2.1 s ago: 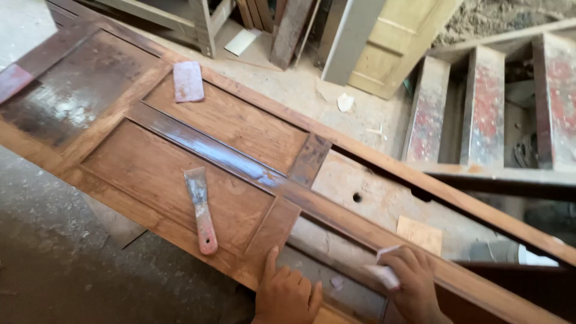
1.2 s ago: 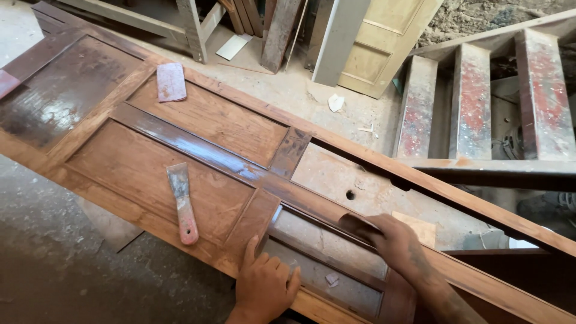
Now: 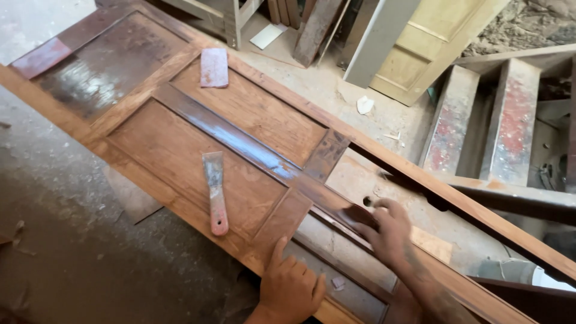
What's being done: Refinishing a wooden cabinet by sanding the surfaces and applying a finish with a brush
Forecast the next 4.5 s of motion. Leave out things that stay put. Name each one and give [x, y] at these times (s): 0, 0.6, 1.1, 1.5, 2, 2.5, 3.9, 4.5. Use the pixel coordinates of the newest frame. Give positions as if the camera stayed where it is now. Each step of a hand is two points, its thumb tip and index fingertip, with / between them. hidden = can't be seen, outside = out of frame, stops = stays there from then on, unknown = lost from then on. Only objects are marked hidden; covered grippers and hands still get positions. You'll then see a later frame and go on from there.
folded purple sandpaper: [360, 217] [335, 203] [313, 187] [325, 194] [395, 200] [271, 134] stops
red-handled metal scraper: [216, 193] [216, 193] [216, 193] [216, 193] [218, 192] [251, 228] [343, 194] [441, 263]
left hand: [325, 276]/[309, 280] [325, 280]/[310, 279] [324, 277]/[310, 281] [327, 279]/[312, 278] [237, 225]/[219, 216] [229, 252]/[246, 238] [293, 224]/[273, 215] [296, 221]/[272, 214]
right hand: [355, 226]/[368, 218] [328, 203]/[346, 209] [318, 195]/[324, 192] [318, 194]/[339, 204] [389, 207]/[397, 200] [309, 213]/[312, 189] [327, 200]/[317, 198] [424, 270]/[404, 262]

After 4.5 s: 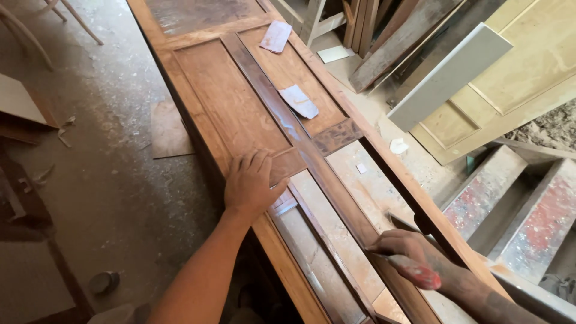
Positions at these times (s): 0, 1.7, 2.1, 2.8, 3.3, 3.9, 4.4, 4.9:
red-handled metal scraper: [402, 265] [352, 178] [421, 277] [344, 169] [337, 149] outside [436, 302] outside
right hand: [382, 261]/[368, 255] [340, 186]/[341, 185] [405, 269]/[400, 272] [333, 173]/[332, 176] [327, 164]/[324, 162] [424, 322]/[406, 311] [407, 285]/[416, 297] outside

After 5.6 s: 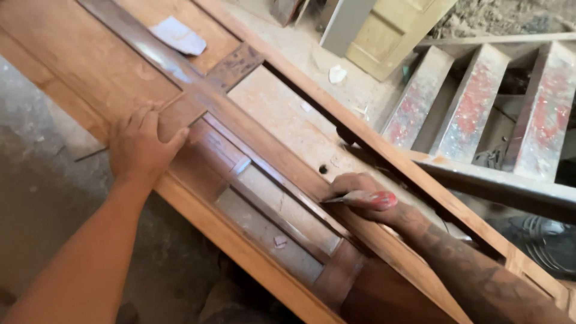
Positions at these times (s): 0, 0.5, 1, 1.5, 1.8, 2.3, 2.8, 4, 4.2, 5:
red-handled metal scraper: [362, 199] [377, 216] [457, 271] [465, 296] outside outside [421, 265] [400, 274] outside outside
left hand: [185, 128]/[159, 111] [183, 130]/[156, 109] [181, 130]/[157, 109] [176, 133]/[149, 110] [183, 138]/[160, 113] outside/[417, 322] [264, 199]/[264, 189] [305, 220]/[306, 220] [304, 220]/[307, 216] [308, 220]/[311, 218]
right hand: [345, 205]/[328, 196] [347, 216]/[357, 218] [416, 255]/[400, 261] [436, 283]/[420, 289] [483, 320]/[468, 317] outside [384, 250]/[378, 270] [401, 267]/[397, 266] [457, 305]/[444, 308] outside

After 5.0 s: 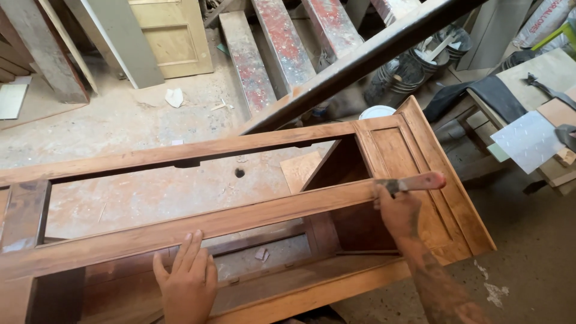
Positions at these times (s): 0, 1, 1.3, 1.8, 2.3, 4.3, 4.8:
red-handled metal scraper: [410, 184] [328, 191] [259, 220] [362, 188] [355, 184] [360, 191] [390, 188]
left hand: [208, 259]/[209, 256] [205, 267]/[205, 267] [207, 269]/[207, 268] [208, 267]/[209, 265] [207, 269]/[208, 267] [205, 264]/[205, 262] [212, 269]/[210, 267]
right hand: [380, 190]/[375, 197] [299, 204]/[305, 221] [256, 214]/[263, 229] [340, 193]/[353, 201] [330, 196]/[342, 208] [347, 195]/[356, 205] [385, 194]/[385, 197]

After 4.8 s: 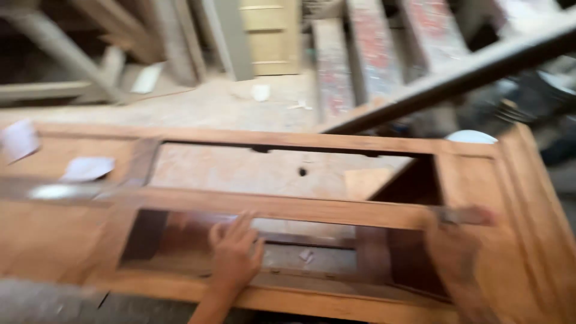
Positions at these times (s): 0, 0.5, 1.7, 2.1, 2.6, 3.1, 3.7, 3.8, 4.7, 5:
red-handled metal scraper: [464, 216] [322, 211] [207, 196] [183, 197] [145, 192] [148, 196] [190, 192] [174, 198] [166, 195] [120, 193]
left hand: [259, 241]/[259, 238] [132, 231]/[133, 225] [109, 247]/[106, 235] [56, 260]/[63, 242] [54, 257]/[63, 245] [56, 256]/[60, 253] [50, 254]/[57, 251] [49, 253]/[55, 250] [51, 254]/[53, 253] [52, 254]/[51, 255]
right hand: [456, 221]/[455, 225] [304, 203]/[317, 226] [191, 196]/[201, 217] [161, 194]/[174, 214] [126, 193]/[133, 200] [128, 194]/[138, 206] [170, 196]/[172, 213] [161, 197]/[166, 202] [144, 193]/[161, 207] [113, 192]/[127, 198]

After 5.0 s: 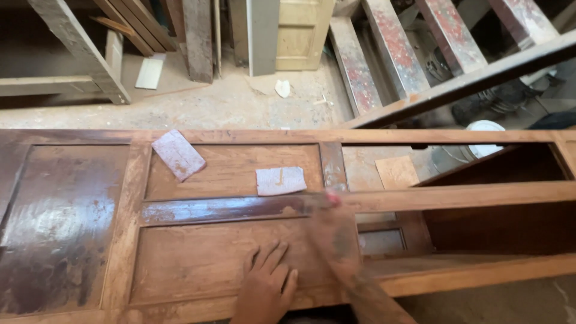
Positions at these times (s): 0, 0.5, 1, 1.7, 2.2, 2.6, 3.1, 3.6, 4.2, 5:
red-handled metal scraper: [324, 201] [334, 204] [345, 197] [353, 200] [339, 197] [379, 208] [513, 203] [496, 271] [395, 184] [411, 190]
left hand: [296, 273]/[289, 275] [296, 274]/[288, 274] [295, 273]/[289, 274] [297, 276]/[288, 277] [295, 273]/[288, 276] [291, 276]/[286, 276] [312, 252]/[308, 246] [360, 227]/[358, 207] [221, 258]/[215, 250] [224, 266]/[218, 258]
right hand: [321, 201]/[328, 205] [335, 203]/[334, 212] [332, 199]/[337, 211] [335, 202]/[339, 208] [321, 199]/[324, 214] [385, 206]/[382, 212] [479, 197]/[477, 210] [450, 250]/[444, 267] [373, 196]/[381, 214] [386, 195]/[394, 210]

